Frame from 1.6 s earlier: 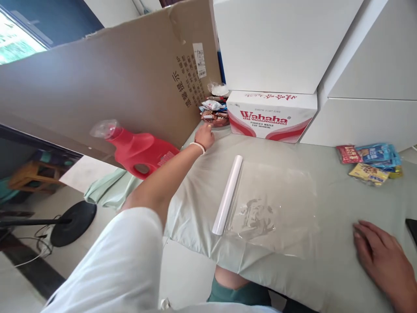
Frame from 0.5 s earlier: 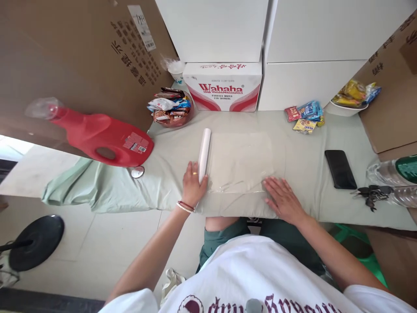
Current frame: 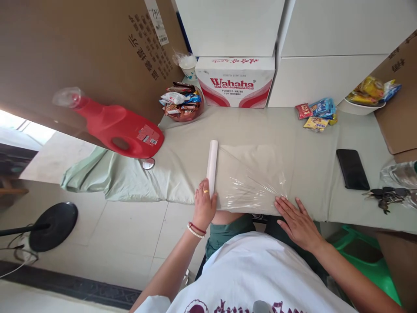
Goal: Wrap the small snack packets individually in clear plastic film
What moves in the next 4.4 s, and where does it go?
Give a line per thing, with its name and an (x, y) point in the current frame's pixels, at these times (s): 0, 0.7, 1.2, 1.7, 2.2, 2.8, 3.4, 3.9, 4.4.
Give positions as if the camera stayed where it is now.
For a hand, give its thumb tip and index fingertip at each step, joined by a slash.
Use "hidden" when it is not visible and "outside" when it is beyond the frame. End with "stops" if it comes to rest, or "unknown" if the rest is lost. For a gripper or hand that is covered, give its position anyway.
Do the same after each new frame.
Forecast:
pink translucent plastic bowl: (184, 109) (184, 107) (195, 120) (246, 111) (238, 81) (183, 133) (181, 129) stops
pile of assorted snack packets: (180, 100) (180, 98) (193, 111) (250, 116) (251, 123) stops
left hand: (214, 193)/(209, 178) (192, 126)/(190, 118) (206, 129)/(207, 130) (223, 104)/(222, 110) (216, 97)/(224, 92) (188, 149)/(183, 151) (204, 166)/(203, 159) (215, 183)/(210, 172) (213, 181)/(207, 172)
right hand: (279, 219)/(274, 203) (315, 194)/(315, 188) (315, 194)/(314, 191) (316, 194)/(314, 191) (317, 193)/(314, 190) (316, 193)/(314, 191) (319, 181)/(318, 183) (268, 139)/(262, 135) (309, 167)/(311, 165)

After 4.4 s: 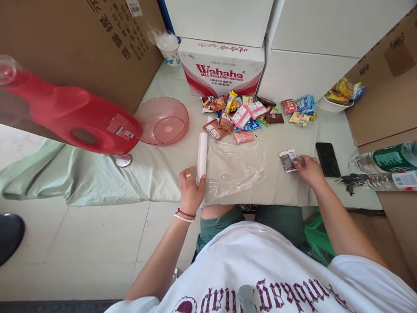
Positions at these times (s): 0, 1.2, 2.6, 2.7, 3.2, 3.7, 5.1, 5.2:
white roll of plastic film: (202, 165) (201, 164) (205, 165) (204, 165) (201, 165) (195, 172) (144, 184) (140, 185)
clear plastic film sheet: (235, 170) (238, 170) (245, 174) (243, 173) (245, 174) (236, 176) (241, 174) (256, 171)
left hand: (203, 176)/(195, 167) (202, 178)/(198, 173) (210, 180)/(205, 168) (209, 181)/(203, 167) (204, 179)/(197, 167) (202, 163)/(195, 162) unknown
right hand: (294, 159)/(295, 157) (258, 183)/(253, 184) (269, 185)/(265, 173) (267, 182)/(263, 168) (280, 178)/(274, 172) (238, 169)/(235, 156) (245, 172)/(239, 159) (246, 172)/(239, 160)

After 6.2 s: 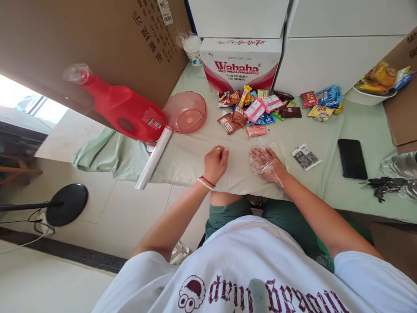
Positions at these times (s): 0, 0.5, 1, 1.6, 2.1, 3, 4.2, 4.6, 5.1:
clear plastic film sheet: (267, 165) (269, 167) (261, 166) (250, 162) (246, 165) (246, 168) (253, 166) stops
left hand: (226, 148)/(225, 155) (266, 158)/(265, 154) (245, 156)/(233, 151) (228, 140)/(229, 140) (234, 167)/(236, 152) (235, 164)/(234, 150) unknown
right hand: (253, 164)/(248, 153) (255, 165)/(250, 155) (253, 164)/(249, 153) (254, 164)/(249, 154) (253, 164)/(249, 153) (256, 161)/(252, 150) (282, 192)/(279, 186) (276, 192)/(272, 192) (304, 170)/(310, 159)

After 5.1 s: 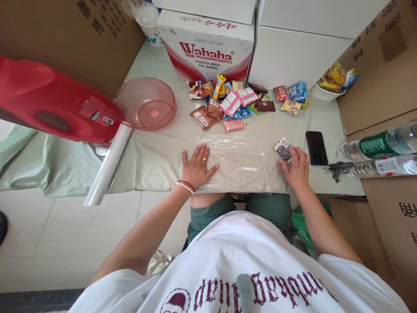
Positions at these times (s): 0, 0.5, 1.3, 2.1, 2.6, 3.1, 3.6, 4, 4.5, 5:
brown and white snack packet: (284, 150) (260, 151) (227, 162) (233, 163) stops
red snack packet: (280, 93) (280, 93) (280, 93) (280, 93) (280, 91) (266, 159) (257, 180) (269, 182) (261, 173) (277, 170)
crumpled clear film wrapper: hidden hidden hidden hidden hidden (265, 155) (258, 180) (268, 181) (278, 174) (293, 174)
left hand: (217, 164)/(209, 146) (217, 164)/(209, 147) (215, 163)/(209, 147) (190, 164)/(187, 150) (174, 166)/(171, 159) (224, 174)/(230, 179) (259, 177)/(249, 173) (276, 184)/(268, 169) (262, 170)/(249, 163) (272, 157)/(267, 159)
right hand: (280, 162)/(285, 152) (267, 143)/(263, 145) (227, 166)/(224, 155) (251, 145)/(248, 136) (278, 97)/(278, 94) (273, 154)/(272, 163) (271, 180)/(266, 181) (279, 179)/(273, 183) (299, 168)/(296, 170) (323, 175)/(317, 177)

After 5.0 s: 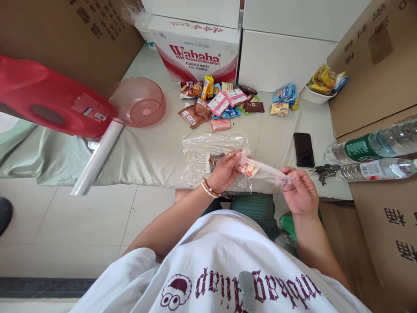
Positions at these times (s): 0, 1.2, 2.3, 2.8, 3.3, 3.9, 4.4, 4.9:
red snack packet: (248, 167) (235, 161) (256, 163) (262, 163) (247, 164) (280, 169) (267, 157) (232, 180)
crumpled clear film wrapper: (266, 173) (255, 163) (253, 156) (256, 153) (255, 153) (250, 179) (149, 163) (161, 181)
left hand: (244, 155)/(244, 157) (241, 156)/(238, 163) (245, 162)/(241, 166) (241, 165)/(236, 159) (252, 153)/(257, 157) (222, 168)/(235, 193) (144, 148)/(130, 154) (210, 159)/(224, 151)
right hand: (294, 175)/(291, 177) (277, 154)/(275, 159) (255, 164)/(261, 154) (268, 163)/(272, 155) (272, 157)/(270, 155) (285, 158)/(284, 161) (270, 143)/(267, 151) (235, 174)/(237, 178)

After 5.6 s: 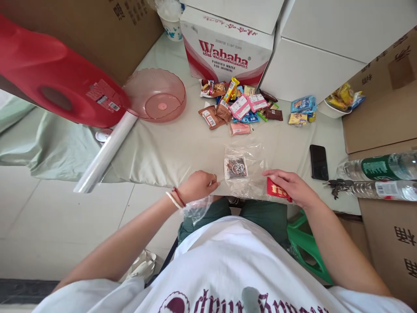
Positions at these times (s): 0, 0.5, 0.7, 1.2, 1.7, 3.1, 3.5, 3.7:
clear plastic film sheet: (244, 170) (246, 173) (247, 175) (248, 177) (247, 183) (230, 181) stops
brown and white snack packet: (236, 168) (236, 168) (236, 168) (236, 168) (236, 168) (221, 175) (220, 180) (220, 180)
red snack packet: (278, 189) (269, 182) (268, 184) (276, 188) (242, 164) (225, 170) (225, 173) (225, 174)
left hand: (217, 182)/(211, 189) (235, 186)/(234, 188) (227, 187)/(227, 190) (190, 181)/(188, 182) (214, 175)/(211, 168) (186, 196)/(191, 195) (209, 195)/(225, 185) (207, 192)/(219, 182)
right hand: (269, 178)/(267, 184) (262, 172)/(260, 177) (261, 174)/(260, 179) (268, 175)/(265, 182) (229, 154)/(229, 156) (221, 162)/(222, 165) (207, 164)/(207, 160) (208, 166)/(207, 166)

